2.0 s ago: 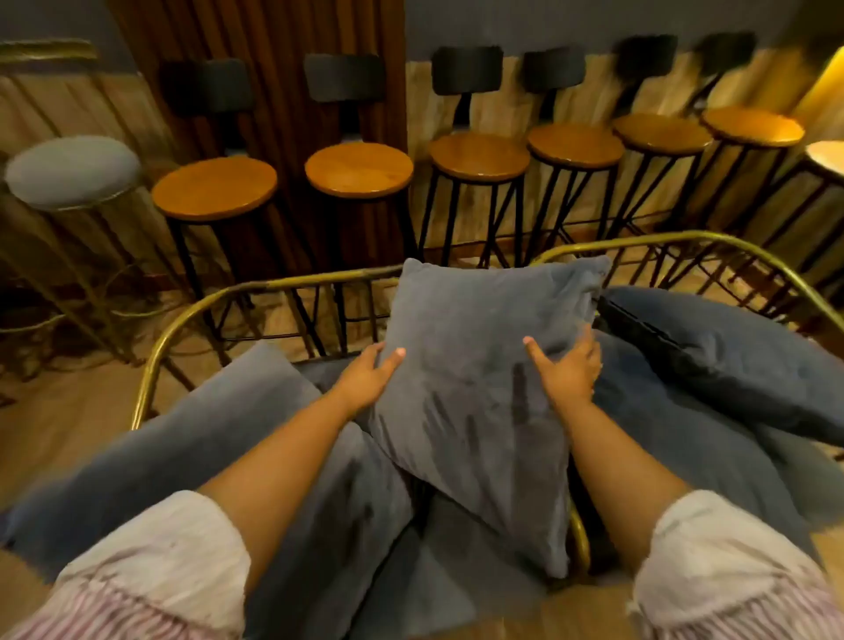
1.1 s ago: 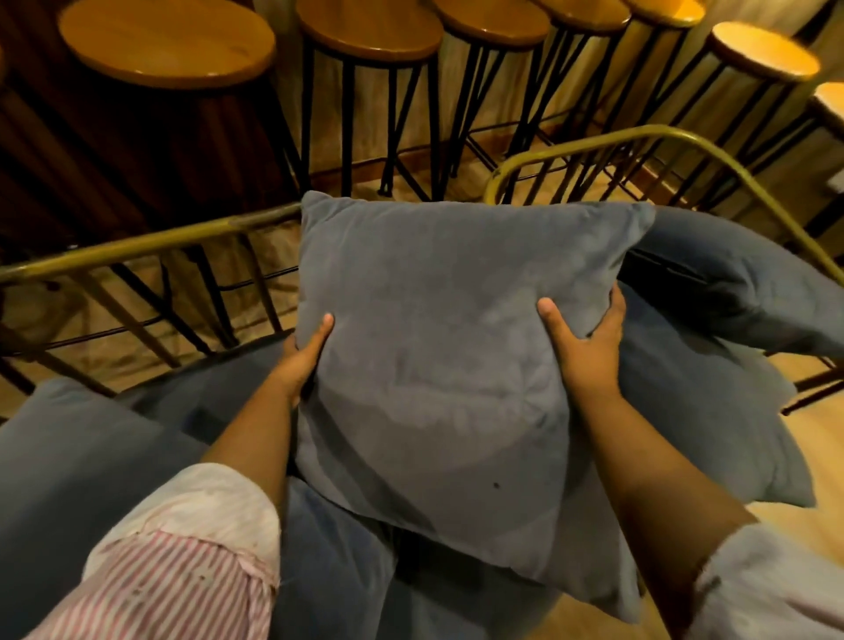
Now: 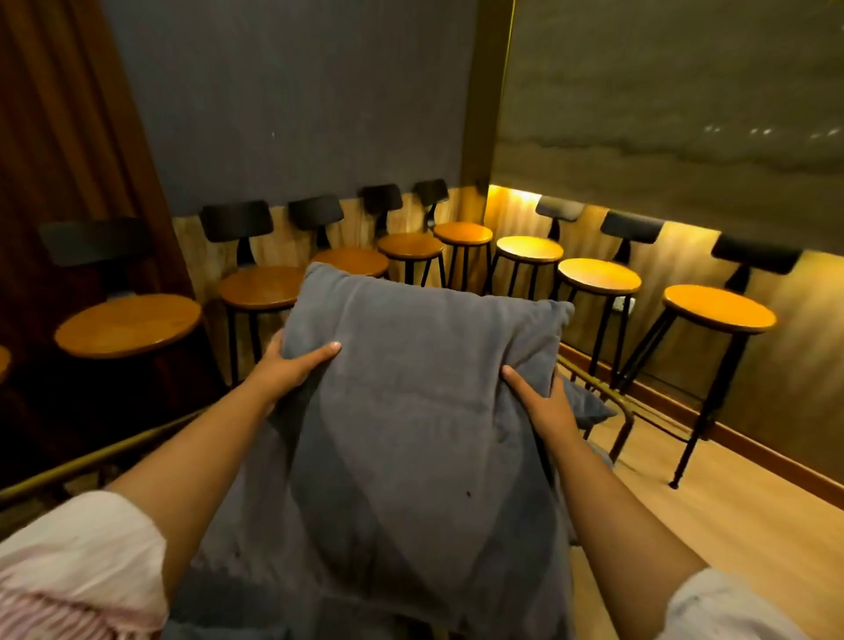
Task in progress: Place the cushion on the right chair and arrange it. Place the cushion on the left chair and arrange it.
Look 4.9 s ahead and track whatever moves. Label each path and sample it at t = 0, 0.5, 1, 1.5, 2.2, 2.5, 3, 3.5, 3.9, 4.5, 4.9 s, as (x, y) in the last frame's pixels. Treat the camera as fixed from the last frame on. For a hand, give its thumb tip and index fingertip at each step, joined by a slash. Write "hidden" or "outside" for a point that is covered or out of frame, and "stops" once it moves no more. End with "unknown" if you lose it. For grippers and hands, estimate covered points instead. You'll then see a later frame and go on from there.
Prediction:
gray velvet square cushion: (415, 442) (542, 377) (562, 300) (544, 288) (550, 300) (515, 357) stops
left hand: (339, 336)/(294, 322) (463, 306)/(413, 300) (489, 271)/(450, 273) (487, 287)/(439, 288) (486, 333)/(458, 324) (476, 361)/(450, 358) (322, 579)/(258, 606) outside outside outside outside
right hand: (503, 365)/(537, 348) (595, 328)/(619, 326) (582, 278)/(598, 284) (530, 284)/(535, 289) (521, 311)/(526, 307) (497, 331)/(493, 325) (341, 486)/(328, 476) outside outside outside/(125, 621) (141, 603)/(188, 561)

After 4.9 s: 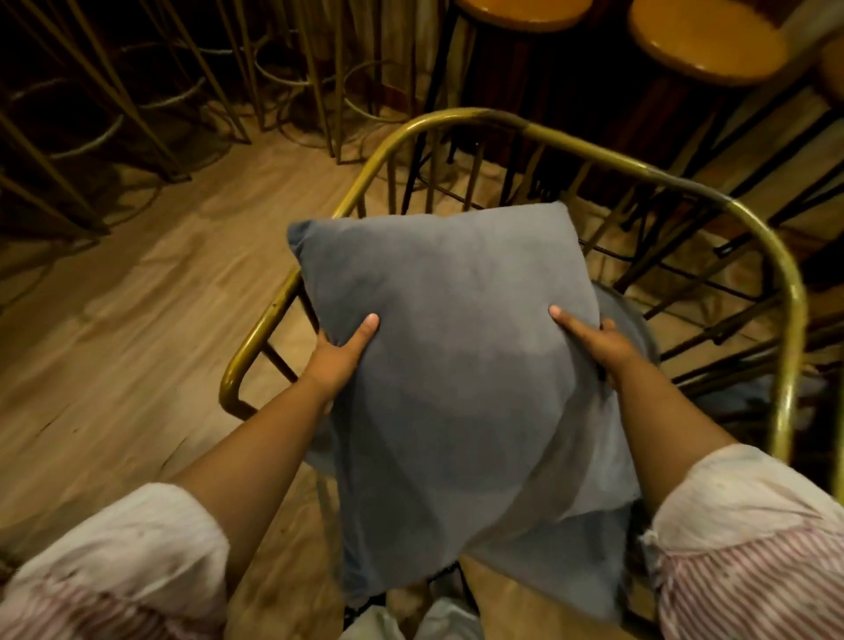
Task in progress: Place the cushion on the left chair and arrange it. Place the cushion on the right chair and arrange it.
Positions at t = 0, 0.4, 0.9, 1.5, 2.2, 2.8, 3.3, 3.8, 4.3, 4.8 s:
gray velvet square cushion: (462, 376) (456, 420) (461, 411) (472, 421) (445, 411) stops
left hand: (372, 311)/(336, 309) (388, 371)/(346, 353) (405, 333)/(382, 314) (415, 357)/(388, 332) outside unknown
right hand: (555, 308)/(586, 311) (550, 364)/(579, 373) (574, 396)/(602, 394) (575, 435)/(609, 436) outside unknown

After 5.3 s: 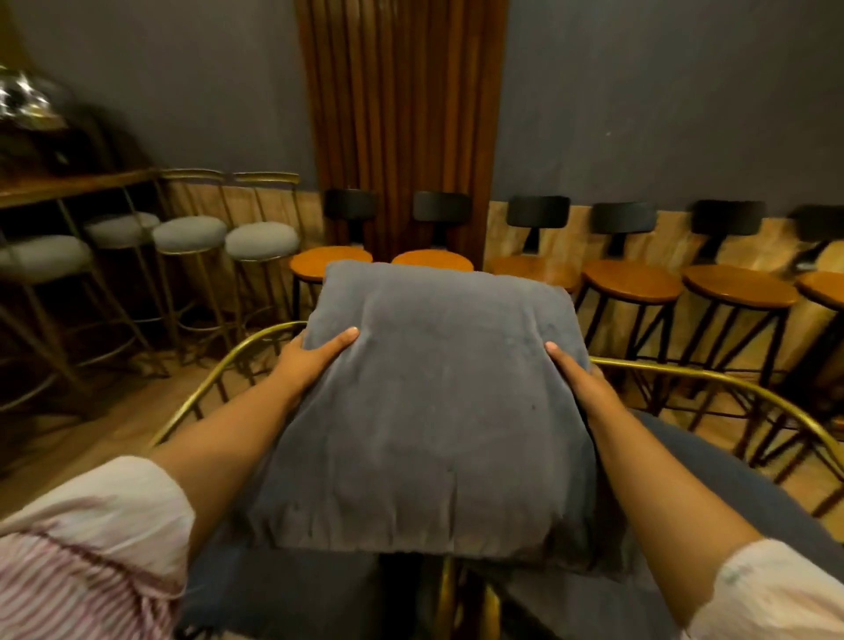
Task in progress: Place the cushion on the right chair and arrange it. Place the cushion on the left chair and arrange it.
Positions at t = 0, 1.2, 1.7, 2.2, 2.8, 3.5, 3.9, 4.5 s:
gray velvet square cushion: (435, 402) (391, 325) (377, 376) stops
gray velvet square cushion: (738, 482) (738, 482) (738, 482) (738, 482) (738, 482) (738, 482) (738, 482) (734, 517)
left hand: (360, 325)/(332, 324) (323, 307)/(291, 293) (313, 348)/(286, 346) (322, 354)/(299, 360) (408, 380)/(412, 392) (774, 499)/(727, 488) (764, 452)/(716, 430) (685, 437)/(633, 421)
right hand: (546, 336)/(561, 344) (403, 308)/(436, 315) (391, 355)/(422, 360) (386, 377)/(407, 372) (464, 406)/(498, 390) outside outside (812, 504)/(810, 548)

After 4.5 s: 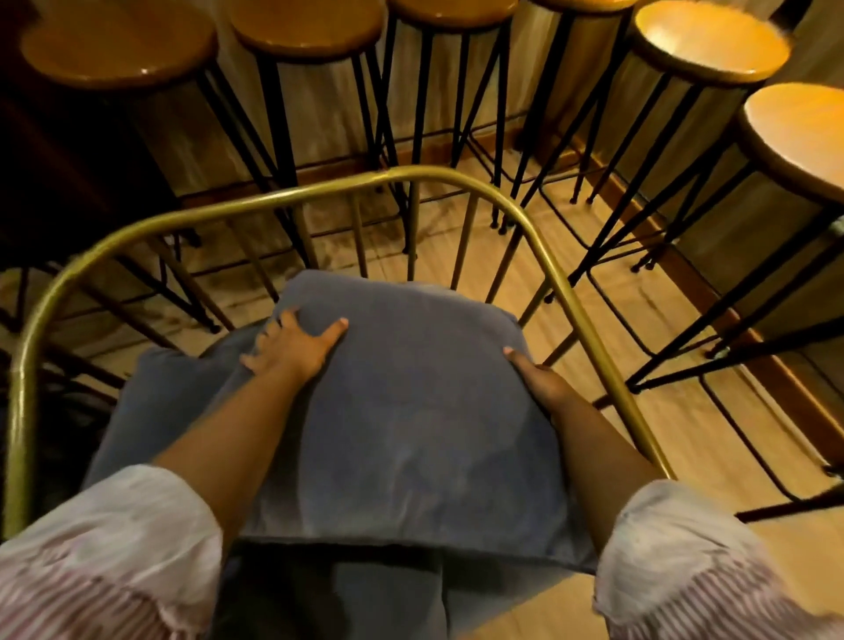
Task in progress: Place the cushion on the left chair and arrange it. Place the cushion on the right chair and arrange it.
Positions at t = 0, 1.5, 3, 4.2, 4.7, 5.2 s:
gray velvet square cushion: (415, 416) outside outside stops
gray velvet square cushion: (178, 409) (178, 409) (178, 409) (276, 559) (350, 538) (388, 511)
right hand: (504, 341)/(515, 368) outside outside (386, 513)/(427, 509) (443, 469)/(477, 439) (467, 470)/(506, 430)

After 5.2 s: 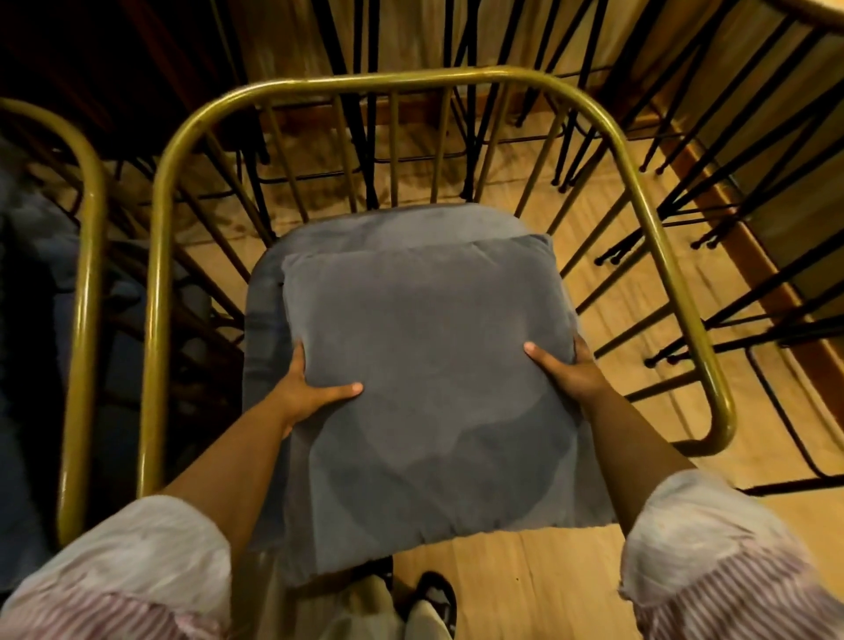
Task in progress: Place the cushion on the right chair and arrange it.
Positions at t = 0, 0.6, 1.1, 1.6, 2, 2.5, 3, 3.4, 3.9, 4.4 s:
gray velvet square cushion: (20, 383) (20, 383) (20, 383) outside outside outside (154, 483) (422, 250) outside (401, 98)
gray velvet square cushion: (435, 389) (436, 409) stops
left hand: (362, 384)/(306, 335) (321, 404)/(268, 368) outside outside outside unknown
right hand: (525, 342)/(561, 325) (442, 371)/(477, 349) outside/(22, 374) outside outside outside (478, 168)/(532, 110) (657, 136)/(674, 103) outside (487, 95)/(529, 96)

